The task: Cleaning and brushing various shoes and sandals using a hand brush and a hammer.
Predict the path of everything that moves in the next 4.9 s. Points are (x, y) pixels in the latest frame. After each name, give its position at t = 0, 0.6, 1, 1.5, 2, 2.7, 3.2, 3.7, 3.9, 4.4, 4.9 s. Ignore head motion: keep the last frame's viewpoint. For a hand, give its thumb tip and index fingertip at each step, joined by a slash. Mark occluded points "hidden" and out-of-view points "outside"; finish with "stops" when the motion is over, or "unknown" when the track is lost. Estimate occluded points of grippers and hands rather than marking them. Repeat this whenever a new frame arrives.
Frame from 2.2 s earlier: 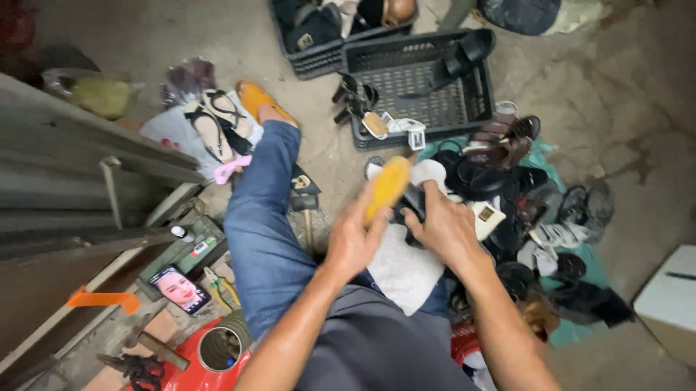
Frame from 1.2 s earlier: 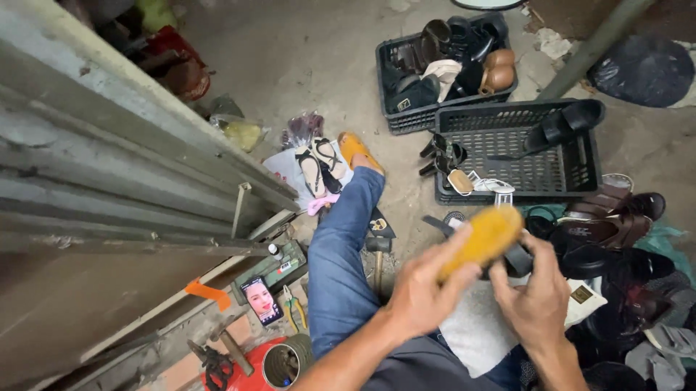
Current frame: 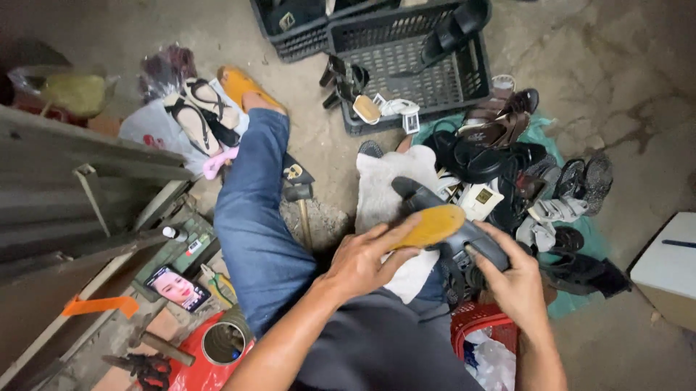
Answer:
yellow wooden shoe brush: (428, 227) (392, 189) (421, 209) (434, 226) (313, 214) (239, 233) (243, 231) (252, 231) (254, 229) (255, 231) (252, 226)
black strapped sandal: (455, 227) (453, 223) (442, 217) (413, 202) (449, 168) (466, 91) stops
white heeled sandal: (369, 109) (369, 109) (369, 109) (369, 109) (369, 109) (369, 109) (369, 109) (369, 109) (369, 109) (393, 100) (411, 61)
left hand: (402, 242)/(403, 208) (392, 219)/(391, 195) (414, 228)/(413, 202) (423, 246)/(424, 225) (315, 240)/(303, 214) (248, 247)/(227, 235) (253, 244)/(229, 234) (259, 244)/(239, 231) (263, 242)/(241, 228) (263, 244)/(241, 232) (259, 242)/(237, 227)
right hand: (476, 257)/(476, 228) (480, 242)/(480, 233) (469, 236)/(470, 229) (450, 231)/(450, 222) (478, 191)/(484, 180) (493, 91)/(497, 82) (409, 109)/(429, 95) (415, 127)/(428, 110) (388, 123)/(406, 99) (394, 114)/(398, 100) (446, 53)/(447, 63)

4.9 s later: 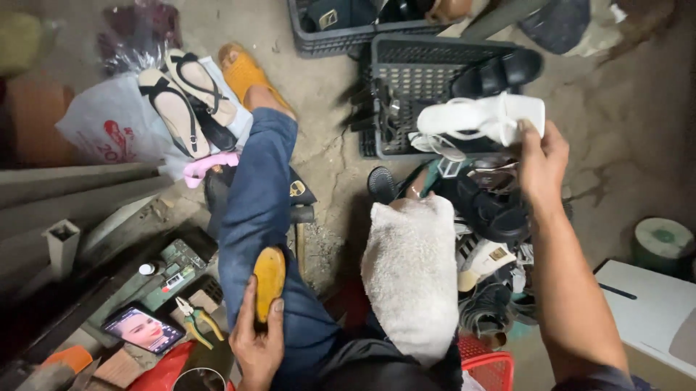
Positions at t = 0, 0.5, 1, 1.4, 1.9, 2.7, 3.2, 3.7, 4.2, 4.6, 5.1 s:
yellow wooden shoe brush: (269, 282) (394, 298) (400, 290) (422, 311) (430, 306) (423, 290) (393, 282) (423, 304) (447, 318) (481, 303) (419, 310)
white heeled sandal: (481, 119) (460, 266) (460, 307) (441, 311) (448, 307) (461, 304) (442, 297) (454, 285) (471, 293) (513, 278) (467, 315)
left hand: (277, 304)/(251, 283) (387, 321)/(377, 296) (405, 316)/(395, 284) (419, 341)/(420, 309) (417, 332)/(419, 305) (417, 319)/(415, 285) (382, 306)/(382, 281) (415, 337)/(413, 302) (440, 348)/(441, 314) (468, 324)/(470, 291) (415, 327)/(416, 296)
right hand: (525, 125)/(519, 133) (506, 309)/(497, 297) (498, 349)/(495, 327) (477, 347)/(476, 323) (486, 340)/(484, 316) (472, 307)/(471, 266) (444, 315)/(446, 278) (451, 308)/(455, 287) (470, 313)/(491, 287) (517, 288)/(535, 281) (488, 350)/(499, 322)

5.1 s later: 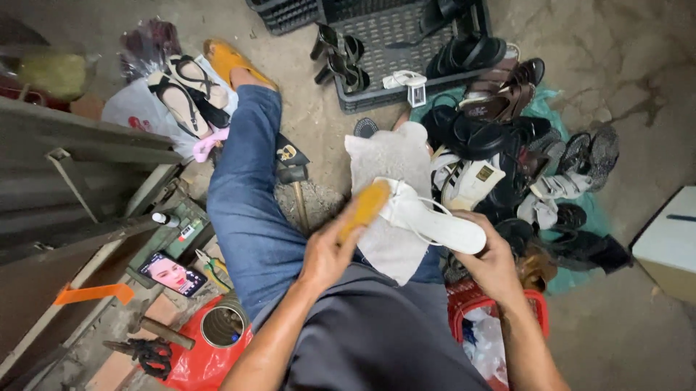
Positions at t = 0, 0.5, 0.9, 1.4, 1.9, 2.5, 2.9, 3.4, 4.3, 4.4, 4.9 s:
yellow wooden shoe brush: (363, 210) (382, 194) (361, 191) (376, 199) (382, 199) (367, 188) (395, 206) (383, 212) (388, 218) (372, 194) (362, 173)
white heeled sandal: (428, 219) (426, 224) (413, 200) (407, 195) (402, 198) (392, 207) (388, 203) (373, 208) (377, 198) (383, 207) (409, 205)
left hand: (363, 227)/(357, 197) (374, 209)/(369, 183) (363, 218)/(357, 189) (377, 225)/(373, 198) (380, 215)/(379, 186) (361, 213)/(361, 183) (382, 225)/(391, 199) (369, 237)/(373, 207) (371, 243)/(378, 210) (359, 214)/(360, 184) (360, 193)/(353, 167)
right hand: (449, 247)/(455, 216) (444, 250)/(447, 222) (423, 237)/(434, 209) (422, 228)/(428, 204) (419, 227)/(423, 203) (425, 224)/(412, 211) (433, 218)/(416, 210) (420, 226)/(411, 205) (425, 246)/(417, 207) (422, 250)/(420, 209) (424, 232)/(430, 204)

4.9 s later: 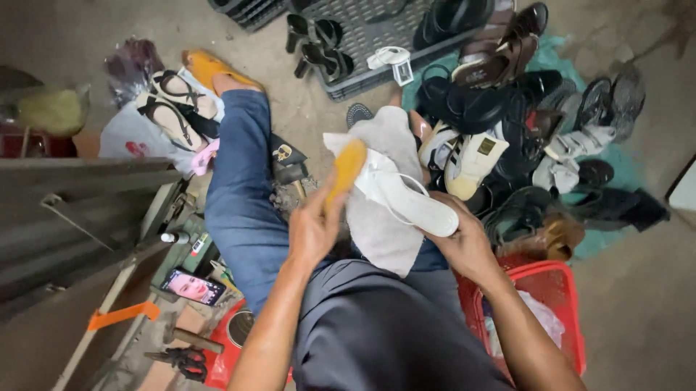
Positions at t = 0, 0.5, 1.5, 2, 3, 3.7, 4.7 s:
yellow wooden shoe brush: (345, 173) (341, 185) (398, 217) (250, 233) (239, 226) (242, 223) (268, 203)
white heeled sandal: (403, 195) (410, 192) (411, 186) (465, 81) (411, 41) (418, 50) (418, 50)
white heeled sandal: (391, 61) (391, 61) (391, 61) (391, 61) (391, 61) (391, 58) (394, 156)
left hand: (345, 194)/(335, 169) (344, 207)/(336, 177) (381, 252)/(386, 234) (257, 251)/(239, 234) (249, 240)/(226, 230) (252, 239)/(229, 227) (274, 226)/(260, 206)
right hand: (419, 224)/(423, 194) (438, 219)/(441, 188) (415, 242)/(454, 181) (473, 112)/(489, 109) (411, 10)/(421, 61) (397, 77)/(414, 72) (428, 189)/(437, 162)

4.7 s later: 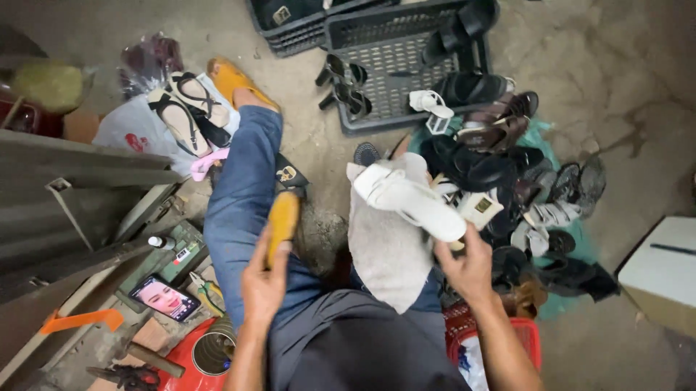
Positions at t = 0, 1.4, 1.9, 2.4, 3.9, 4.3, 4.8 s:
yellow wooden shoe brush: (282, 225) (391, 248) (391, 246) (390, 247) (388, 235) (392, 233) (429, 269)
white heeled sandal: (409, 201) (406, 224) (408, 227) (408, 227) (408, 227) (410, 227) (404, 217)
thin white thread: hidden hidden (613, 160) (562, 270) hidden hidden hidden
left hand: (285, 248)/(271, 226) (383, 269)/(382, 237) (380, 270)/(380, 240) (379, 272)/(377, 242) (381, 264)/(375, 232) (390, 255)/(383, 230) (404, 285)/(410, 265)
right hand: (437, 237)/(448, 214) (409, 193)/(411, 192) (635, 170)/(635, 168) (662, 290)/(665, 296) (425, 342)/(449, 286) (420, 272)/(448, 244) (420, 261)/(434, 235)

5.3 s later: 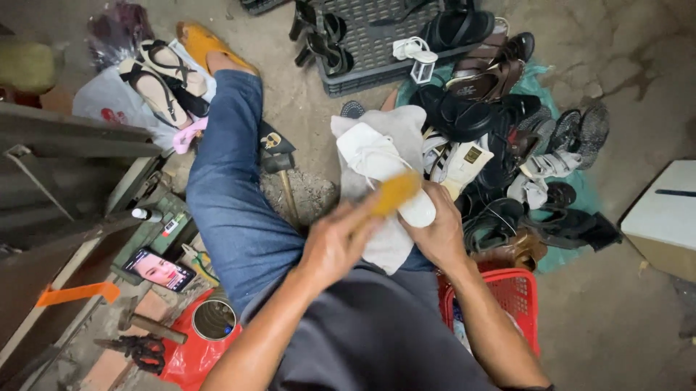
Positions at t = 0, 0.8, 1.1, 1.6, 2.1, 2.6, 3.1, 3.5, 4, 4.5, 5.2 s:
yellow wooden shoe brush: (391, 197) (390, 184) (394, 173) (368, 161) (353, 151) (364, 181) (425, 205) (377, 158) (352, 169) (349, 158) (401, 199)
white heeled sandal: (384, 172) (391, 175) (393, 178) (404, 181) (409, 177) (412, 169) (415, 157) (423, 163) (413, 174) (410, 177) (394, 168)
left hand: (380, 222)/(384, 197) (378, 203)/(381, 179) (385, 198)/(387, 175) (356, 181)/(356, 153) (355, 176)/(350, 149) (364, 210)/(356, 180) (399, 225)/(404, 193) (366, 189)/(362, 164) (346, 196)/(344, 165) (344, 180)/(342, 154) (374, 218)/(381, 196)
right hand: (402, 210)/(413, 189) (417, 203)/(416, 182) (417, 206)/(417, 187) (421, 211)/(427, 193) (421, 211)/(437, 188) (413, 196)/(426, 187) (485, 186)/(433, 194) (478, 180)/(421, 184) (412, 211)/(428, 185) (435, 215)/(436, 186) (402, 216)/(440, 154)

